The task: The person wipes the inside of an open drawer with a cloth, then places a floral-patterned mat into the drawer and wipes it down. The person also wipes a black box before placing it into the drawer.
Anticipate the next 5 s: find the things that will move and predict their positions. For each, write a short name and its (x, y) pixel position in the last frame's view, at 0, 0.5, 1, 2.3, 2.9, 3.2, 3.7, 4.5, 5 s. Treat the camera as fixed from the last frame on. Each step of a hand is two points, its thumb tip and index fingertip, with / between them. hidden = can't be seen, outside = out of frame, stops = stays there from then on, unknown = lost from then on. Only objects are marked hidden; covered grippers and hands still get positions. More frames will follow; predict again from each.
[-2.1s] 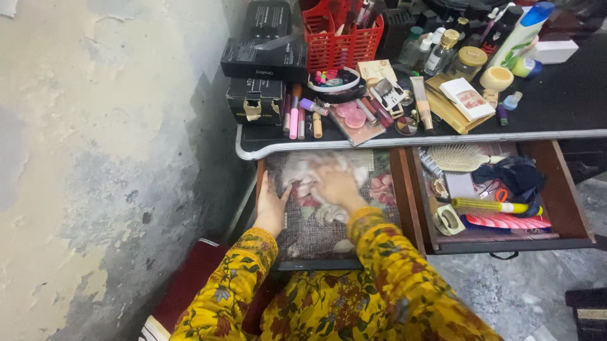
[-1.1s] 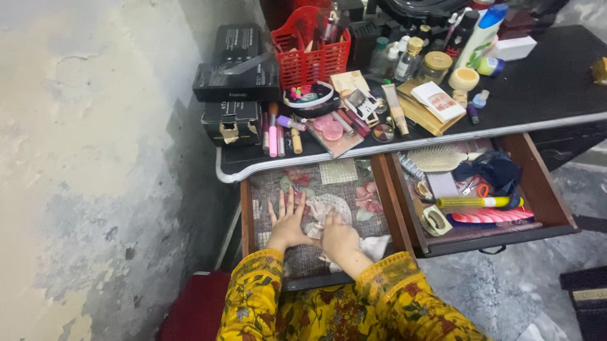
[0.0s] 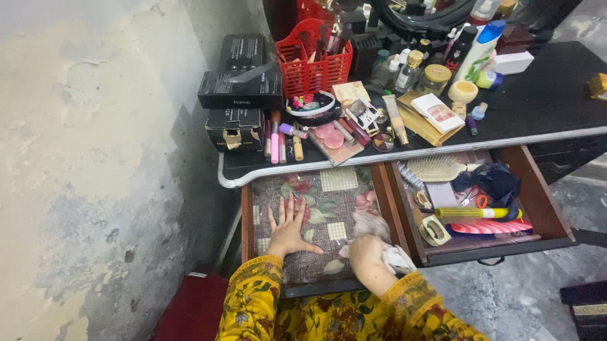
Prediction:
white patterned cloth: (375, 242) (339, 208) (329, 217) (364, 238) (323, 231) (360, 228) (321, 237) (324, 243) (315, 212)
left hand: (321, 257)/(301, 198) (321, 261)/(301, 201) (316, 262)/(299, 206) (294, 261)/(292, 201) (293, 257)/(294, 201) (294, 261)/(294, 201) (295, 261)/(284, 198) (297, 258)/(276, 196) (300, 256)/(280, 225)
right hand: (359, 251)/(362, 251) (326, 220)/(318, 201) (324, 233)/(310, 208) (350, 240)/(362, 249) (318, 248)/(311, 229) (354, 206)/(352, 196) (316, 247)/(310, 233) (312, 249)/(301, 235) (312, 230)/(303, 215)

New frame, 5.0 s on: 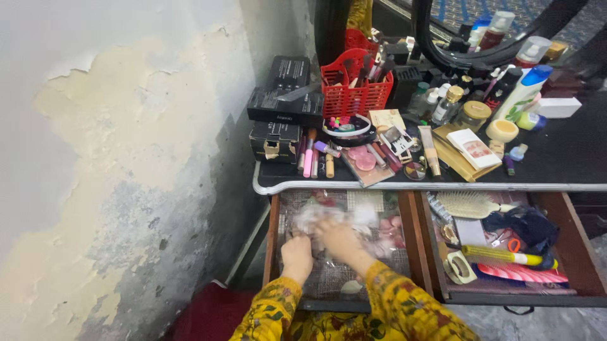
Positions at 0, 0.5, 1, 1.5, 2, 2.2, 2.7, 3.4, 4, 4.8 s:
white patterned cloth: (334, 225) (315, 206) (385, 224) (362, 264) (347, 277) (373, 276) (330, 262) (326, 247) (373, 252) (328, 233)
left hand: (314, 266)/(299, 233) (312, 267)/(293, 225) (314, 266)/(294, 226) (314, 265)/(295, 225) (300, 266)/(296, 228) (302, 273)/(297, 230) (318, 249)/(305, 238) (304, 218)/(314, 222) (277, 249)/(262, 233) (274, 250)/(265, 234)
right hand: (329, 242)/(322, 227) (304, 216)/(295, 201) (370, 226)/(375, 206) (350, 279)/(346, 257) (342, 291)/(333, 284) (374, 282)/(363, 271) (325, 270)/(319, 243) (365, 237)/(347, 209) (360, 255)/(358, 229) (335, 247)/(317, 227)

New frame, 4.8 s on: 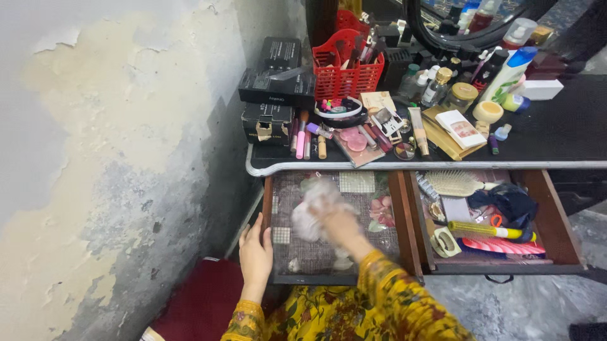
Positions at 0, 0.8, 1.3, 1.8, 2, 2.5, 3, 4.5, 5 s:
white patterned cloth: (321, 213) (286, 275) (399, 272) (301, 275) (370, 246) (396, 205) (397, 207) (331, 281) (359, 219)
right hand: (328, 226)/(310, 207) (271, 280)/(282, 271) (414, 288)/(407, 272) (303, 282)/(299, 272) (381, 248)/(371, 235) (398, 205)/(392, 191) (398, 212)/(390, 198) (330, 274)/(316, 259) (352, 228)/(357, 210)

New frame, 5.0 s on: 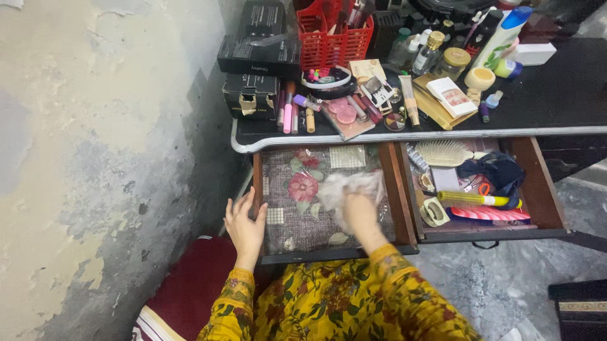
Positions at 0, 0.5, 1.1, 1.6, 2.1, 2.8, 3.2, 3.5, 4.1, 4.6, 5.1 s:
white patterned cloth: (351, 196) (322, 207) (325, 214) (311, 196) (304, 170) (339, 193) (312, 167) (361, 169) (335, 224) (322, 192) (339, 174)
left hand: (267, 206)/(253, 189) (267, 205)/(252, 188) (290, 241)/(284, 200) (285, 236)/(281, 204) (282, 232)/(279, 204) (282, 226)/(279, 200) (283, 237)/(278, 202) (285, 243)/(277, 202) (285, 242)/(277, 202) (282, 239)/(277, 203) (285, 246)/(275, 202)
right hand: (344, 206)/(348, 187) (329, 219)/(316, 197) (315, 239)/(316, 197) (312, 215)/(291, 204) (295, 184)/(283, 163) (327, 203)/(319, 175) (308, 180)/(295, 152) (352, 186)/(352, 160) (339, 236)/(324, 214) (313, 195)/(308, 186) (330, 175)/(327, 161)

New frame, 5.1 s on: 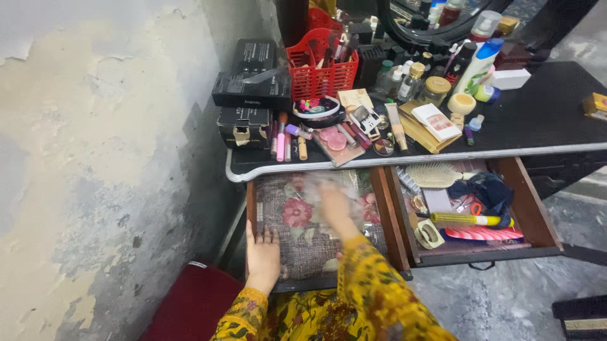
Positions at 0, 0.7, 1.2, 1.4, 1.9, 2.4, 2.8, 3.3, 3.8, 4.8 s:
white patterned cloth: (334, 199) (262, 172) (251, 203) (251, 246) (294, 277) (360, 273) (282, 277) (385, 271) (283, 281) (330, 240)
left hand: (283, 273)/(272, 229) (262, 251)/(250, 233) (223, 271)/(210, 253) (229, 277)/(217, 256) (206, 290)/(195, 276) (211, 281)/(206, 268) (245, 269)/(227, 262) (242, 267)/(234, 264) (238, 268)/(237, 261) (247, 266)/(222, 253)
right hand: (325, 200)/(322, 186) (266, 184)/(267, 163) (254, 219)/(235, 205) (248, 267)/(237, 255) (318, 297)/(296, 288) (373, 289)/(353, 280) (270, 302)/(261, 290) (410, 299)/(389, 277) (276, 307)/(261, 291) (349, 255)/(328, 241)

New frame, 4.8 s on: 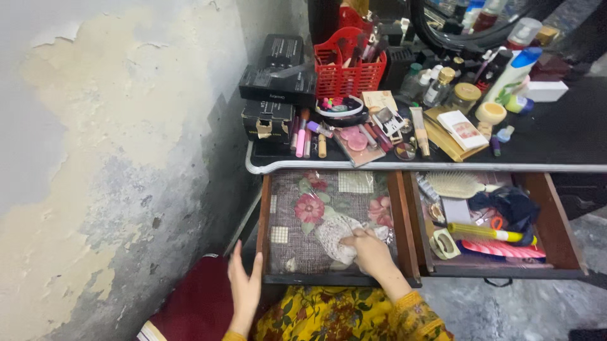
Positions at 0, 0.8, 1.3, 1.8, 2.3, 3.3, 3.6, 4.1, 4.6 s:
white patterned cloth: (343, 237) (346, 236) (345, 237) (345, 238) (374, 186) (364, 221) (349, 227) (356, 224) (375, 241)
slim black box with white lettering: (277, 84) (281, 83) (329, 102) (316, 123) (326, 199) (285, 203) (280, 207) (288, 213) (310, 214)
left hand: (260, 254)/(237, 241) (312, 96)/(311, 81) (339, 116)/(333, 85) (316, 124)/(303, 96) (292, 163)/(316, 164) (258, 169)/(285, 170) (247, 172)/(278, 170) (246, 179)/(288, 172) (270, 179)/(304, 175)
right hand: (361, 253)/(341, 237) (365, 252)/(343, 238) (364, 254)/(343, 241) (365, 256)/(344, 242) (376, 194)/(380, 172) (380, 187)/(370, 164) (396, 173)/(394, 162) (384, 205)/(391, 202) (400, 268)/(393, 255)

